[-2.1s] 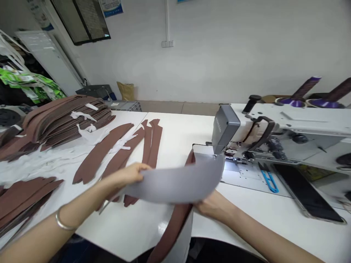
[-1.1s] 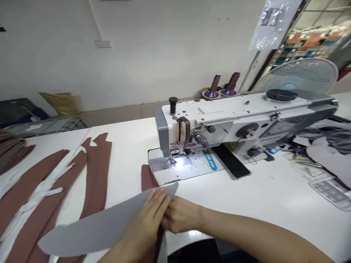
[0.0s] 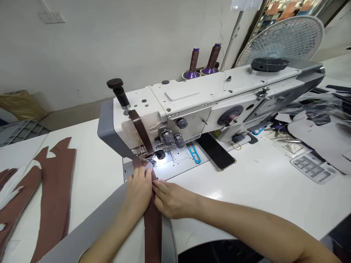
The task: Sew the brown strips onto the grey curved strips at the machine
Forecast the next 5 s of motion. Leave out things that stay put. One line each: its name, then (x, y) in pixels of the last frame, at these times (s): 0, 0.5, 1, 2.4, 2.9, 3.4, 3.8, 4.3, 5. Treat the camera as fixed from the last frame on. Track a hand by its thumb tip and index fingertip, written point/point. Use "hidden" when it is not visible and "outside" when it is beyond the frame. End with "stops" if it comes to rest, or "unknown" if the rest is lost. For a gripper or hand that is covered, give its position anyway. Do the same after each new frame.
wide grey curved strip: (101, 223) (104, 216) (96, 224) (102, 216) (104, 217) (115, 214) (121, 205) (124, 202) (131, 187)
brown fabric strip: (154, 230) (157, 226) (158, 224) (157, 224) (157, 222) (157, 229) (148, 228) (149, 227) (146, 229)

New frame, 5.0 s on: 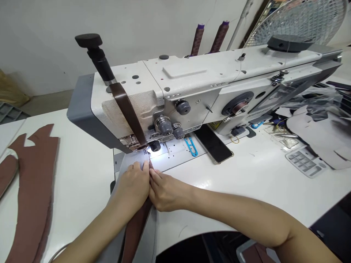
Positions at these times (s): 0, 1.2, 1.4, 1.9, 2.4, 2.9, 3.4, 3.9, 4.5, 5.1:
wide grey curved strip: (122, 179) (129, 166) (129, 164) (129, 164) (131, 163) (132, 161) (134, 160) (135, 159) (138, 158) (144, 159)
brown fabric strip: (137, 223) (141, 221) (142, 218) (146, 218) (152, 213) (159, 215) (154, 213) (147, 208) (146, 198) (144, 186)
left hand: (142, 174)/(146, 162) (144, 179)/(148, 170) (144, 178)/(149, 166) (143, 179)/(149, 164) (144, 180)/(149, 164) (143, 179)/(149, 164) (142, 178)/(149, 165) (141, 177)/(147, 163) (139, 175)/(145, 172) (137, 169)/(144, 171)

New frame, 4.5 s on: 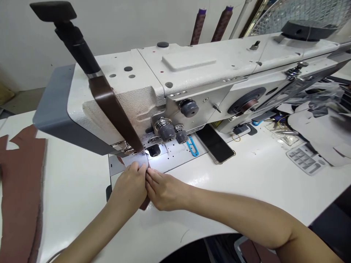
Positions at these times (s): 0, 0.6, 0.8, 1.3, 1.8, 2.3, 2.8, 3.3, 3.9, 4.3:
wide grey curved strip: (135, 159) (142, 161) (142, 161) (145, 161) (145, 159) (144, 157) (109, 138) (59, 110) (61, 111) (72, 112)
brown fabric strip: (145, 202) (142, 191) (141, 188) (140, 178) hidden hidden hidden hidden hidden hidden
left hand: (137, 179)/(144, 174) (134, 172)/(142, 174) (139, 172)/(143, 172) (136, 167)/(143, 161) (137, 161)/(142, 159) (135, 159)/(139, 159) (132, 157)/(135, 160) (134, 160)/(139, 157) stops
right hand: (148, 189)/(147, 184) (150, 188)/(148, 184) (150, 187)/(147, 182) (149, 183)/(145, 179) (149, 180)/(141, 173) (149, 182)/(138, 171) stops

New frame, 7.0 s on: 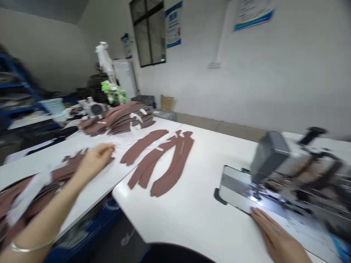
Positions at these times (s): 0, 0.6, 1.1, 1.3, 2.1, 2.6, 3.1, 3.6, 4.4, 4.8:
brown strip with notched tip: (179, 162) (183, 157) (180, 159) (181, 161) (229, 203) (229, 208) (221, 228) (227, 235) (233, 246) (233, 246)
grey curved strip with brown back: (149, 160) (149, 160) (149, 160) (149, 160) (152, 159) (170, 171) (222, 187) (213, 219) (223, 228) (223, 228)
left hand: (112, 150)/(116, 148) (175, 170)/(178, 168) (173, 159)/(177, 160) (179, 161)/(182, 164) (158, 155)/(157, 155) (179, 158)/(182, 155) (215, 200)/(226, 195) (237, 205)/(242, 202) (245, 207)/(254, 198) (245, 206)/(255, 198)
right hand: (265, 229)/(252, 216) (270, 229)/(249, 211) (270, 229)/(251, 212) (255, 222)/(234, 199) (240, 214)/(222, 198) (238, 213)/(223, 198) (228, 224)/(223, 208) (239, 221)/(236, 212) (254, 232)/(250, 220) (255, 231)/(251, 218)

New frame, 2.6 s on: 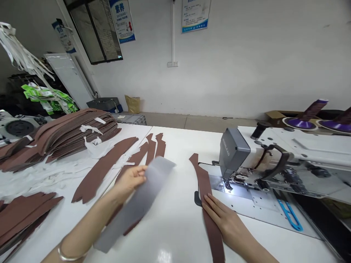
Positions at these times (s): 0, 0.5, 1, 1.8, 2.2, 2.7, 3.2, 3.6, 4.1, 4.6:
brown strip with notched tip: (208, 208) (213, 237) (226, 241) (241, 243) (240, 241) (244, 246) (244, 247) (246, 241) (244, 235) (242, 232)
grey curved strip with brown back: (140, 199) (199, 190) (197, 232) (208, 237) (208, 237) (212, 244) (209, 245) (213, 240) (214, 236) (216, 236)
left hand: (148, 179)/(153, 171) (196, 209)/(204, 197) (215, 205)/(218, 198) (221, 203)/(225, 189) (221, 202)/(226, 189) (224, 202)/(224, 188) (224, 211)/(227, 203) (224, 202)/(227, 195) (226, 201)/(228, 203) (225, 200)/(228, 201)
right hand: (218, 215)/(202, 203) (212, 233)/(204, 216) (220, 225)/(216, 214) (234, 230)/(228, 217) (234, 229)/(228, 216) (237, 225)/(232, 218) (236, 229)/(230, 217) (235, 222)/(229, 210) (232, 218)/(227, 208) (233, 217)/(228, 208)

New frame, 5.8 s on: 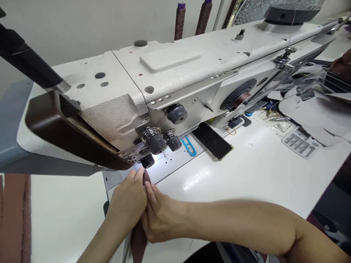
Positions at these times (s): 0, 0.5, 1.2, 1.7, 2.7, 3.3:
brown strip with notched tip: (139, 235) (145, 181) (146, 174) (145, 172) hidden hidden
left hand: (137, 182)/(143, 172) (137, 185)/(142, 172) (138, 177)/(145, 177) (137, 181)/(143, 174) (136, 175)/(142, 170) (135, 176)/(141, 179)
right hand: (139, 220)/(140, 201) (142, 219)/(140, 207) (144, 202)/(140, 193) (145, 199)/(139, 188) (151, 189)/(143, 178) (150, 188)/(141, 174)

